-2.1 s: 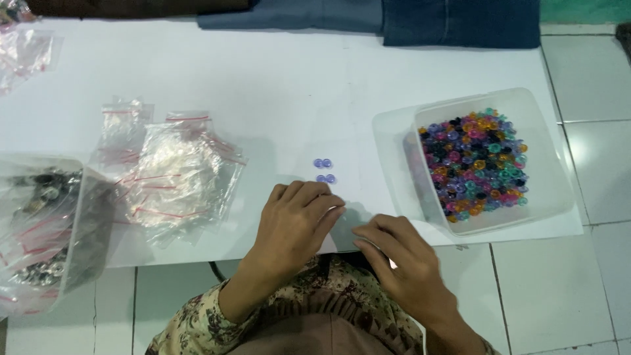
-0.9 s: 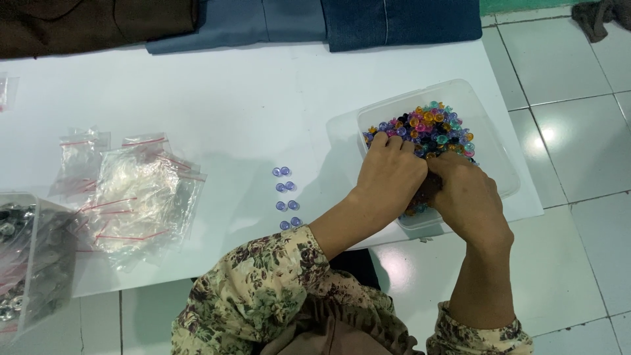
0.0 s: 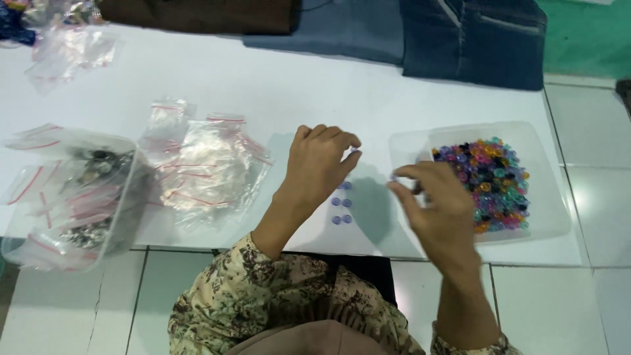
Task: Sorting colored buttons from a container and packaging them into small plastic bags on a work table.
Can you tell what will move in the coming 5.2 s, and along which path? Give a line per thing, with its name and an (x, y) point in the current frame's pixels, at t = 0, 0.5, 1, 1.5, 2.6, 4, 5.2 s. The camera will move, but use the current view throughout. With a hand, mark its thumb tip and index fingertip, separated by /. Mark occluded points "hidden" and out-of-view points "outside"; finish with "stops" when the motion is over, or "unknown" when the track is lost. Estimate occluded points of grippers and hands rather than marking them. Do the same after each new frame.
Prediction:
purple button: (353, 149) (339, 156) (335, 162) stops
purple button: (393, 177) (347, 157) stops
left hand: (353, 153)/(356, 145) (340, 158)/(337, 152) (330, 154)/(331, 149) (341, 208)/(335, 134) (340, 190)/(330, 126) (254, 113)/(243, 94) (284, 122)/(301, 127)
right hand: (389, 183)/(397, 175) (346, 161)/(348, 153) (357, 155)/(353, 151) (352, 184)/(356, 161) (351, 193)/(361, 171) (309, 146)/(321, 143) (200, 106)/(200, 105)

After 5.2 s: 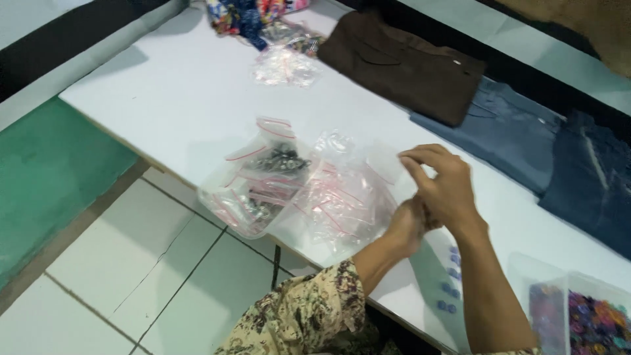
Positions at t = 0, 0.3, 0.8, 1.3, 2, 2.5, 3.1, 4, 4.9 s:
small clear zip bag with red seal: (385, 164) (453, 193) (457, 210) (477, 236) (480, 244) (478, 237) (466, 228) (475, 235) (469, 216)
purple button: (466, 251) (466, 251) (466, 251) (466, 251) hidden hidden hidden (492, 240) hidden
left hand: (422, 191)/(438, 203) (428, 191)/(462, 201) (465, 206)/(466, 206) (473, 235)/(475, 231) (492, 268)/(490, 232) (482, 259)/(483, 226) (481, 250)/(478, 215) (489, 264)/(484, 227) (483, 237)/(478, 206)
right hand: (401, 157)/(399, 157) (482, 210)/(480, 207) (481, 249)/(475, 243) (495, 244)/(496, 236) (485, 254)/(486, 250) (499, 253)/(499, 245) (464, 244)/(461, 239) (501, 241)/(502, 235) (474, 253)/(475, 243)

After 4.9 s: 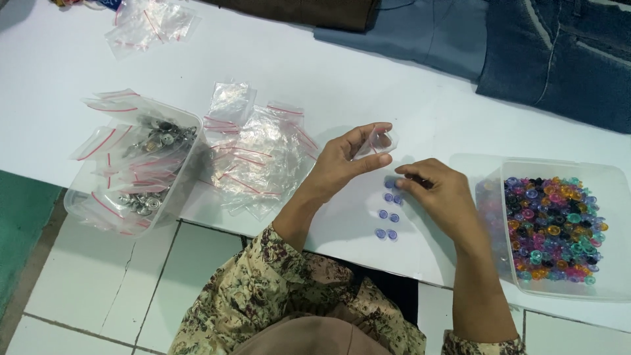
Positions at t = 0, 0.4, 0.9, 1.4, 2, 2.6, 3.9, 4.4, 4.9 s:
small clear zip bag with red seal: (376, 143) (379, 146) (389, 164) (390, 165) (366, 141) (386, 163) (370, 144) (356, 139) (383, 151)
pair of purple buttons: (392, 183) (389, 185) (414, 162) hidden hidden hidden hidden hidden hidden
pair of purple buttons: (393, 198) (393, 198) (393, 198) (393, 198) (389, 197) (420, 165) hidden hidden hidden
pair of purple buttons: (388, 216) (388, 216) (388, 216) (388, 216) (388, 216) (388, 216) (388, 216) (386, 216) (416, 174)
left hand: (390, 163)/(388, 127) (393, 166)/(390, 130) (404, 189)/(401, 148) (403, 191)/(402, 151) (372, 145)/(381, 119) (402, 186)/(399, 144) (381, 150)/(386, 122) (353, 128)/(369, 107) (393, 168)/(398, 135)
right hand: (398, 180)/(398, 168) (388, 183)/(385, 178) (416, 164)/(417, 154) (414, 171)/(414, 162) (388, 203)/(383, 192) (418, 171)/(422, 158) (402, 192)/(401, 178) (385, 227)/(378, 215) (410, 183)/(414, 167)

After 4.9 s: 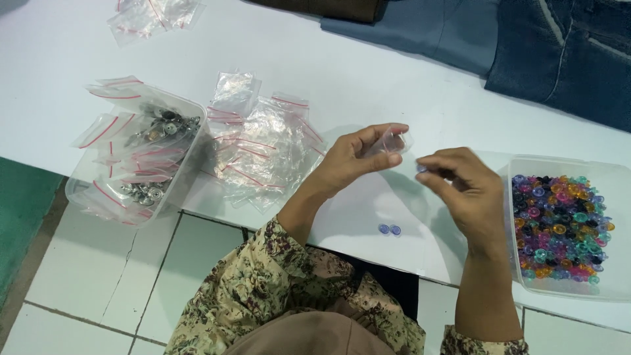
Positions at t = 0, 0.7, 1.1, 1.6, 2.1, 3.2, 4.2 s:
small clear zip bag with red seal: (390, 144) (399, 167) (355, 129) (349, 128) (393, 159) (389, 164) (430, 149)
pair of purple buttons: (389, 230) (389, 230) (389, 230) (387, 227) (432, 169) hidden hidden
left hand: (400, 161)/(406, 128) (415, 193)/(419, 156) (349, 113)/(370, 95) (334, 106)/(361, 93) (403, 176)/(415, 147) (391, 140)/(419, 154) (406, 164)/(409, 155)
right hand: (416, 177)/(421, 160) (427, 175)/(428, 160) (392, 226)/(384, 202) (385, 233)/(382, 224) (426, 178)/(433, 160) (440, 167)/(439, 152) (420, 163)/(421, 169)

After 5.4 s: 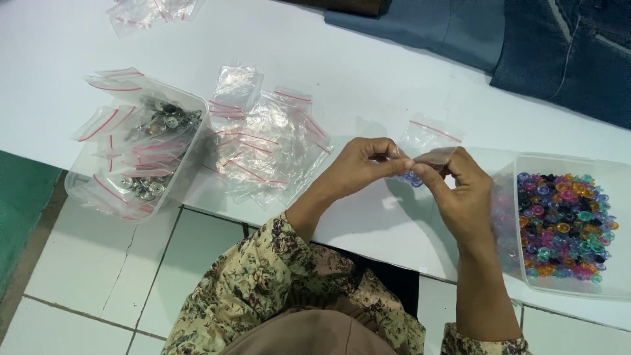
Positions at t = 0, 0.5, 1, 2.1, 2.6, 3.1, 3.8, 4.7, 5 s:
small clear zip bag with red seal: (426, 148) (431, 158) (417, 161) (406, 162) (411, 168) (409, 152) (417, 159) (420, 140) (394, 137)
left hand: (411, 167)/(405, 169) (418, 179)/(414, 173) (412, 162)/(413, 153) (412, 166)/(410, 162) (414, 165)/(414, 158) (411, 163)/(412, 156) (414, 171)/(411, 165) (397, 150)/(399, 120) (313, 162)/(318, 151)
right hand: (412, 163)/(414, 161) (428, 157)/(431, 158) (416, 166)/(424, 158) (429, 159)/(431, 155) (402, 174)/(406, 171) (420, 165)/(422, 162) (419, 163)/(422, 160) (427, 152)/(427, 146) (398, 144)/(397, 139)

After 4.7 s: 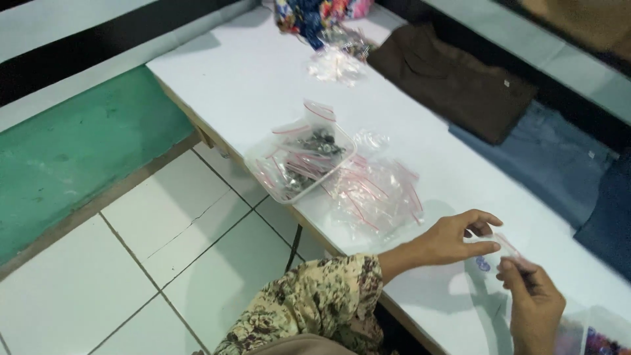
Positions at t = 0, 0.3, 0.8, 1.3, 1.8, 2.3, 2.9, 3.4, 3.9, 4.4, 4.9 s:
small clear zip bag with red seal: (496, 252) (476, 238) (363, 133) (325, 142) stops
left hand: (496, 247)/(500, 226) (444, 222)/(454, 216) (308, 181)/(302, 160) (327, 195)/(323, 176) (557, 350)/(565, 346) (593, 342)/(606, 344) (610, 343)/(615, 345) (615, 351)/(615, 349) (624, 343)/(616, 334) (481, 275)/(481, 272) (492, 282)/(491, 271)
right hand: (507, 264)/(507, 259) (488, 244)/(487, 240) (369, 136)/(371, 127) (399, 198)/(392, 177) outside outside outside outside outside (499, 297)/(502, 288) (510, 306)/(513, 295)

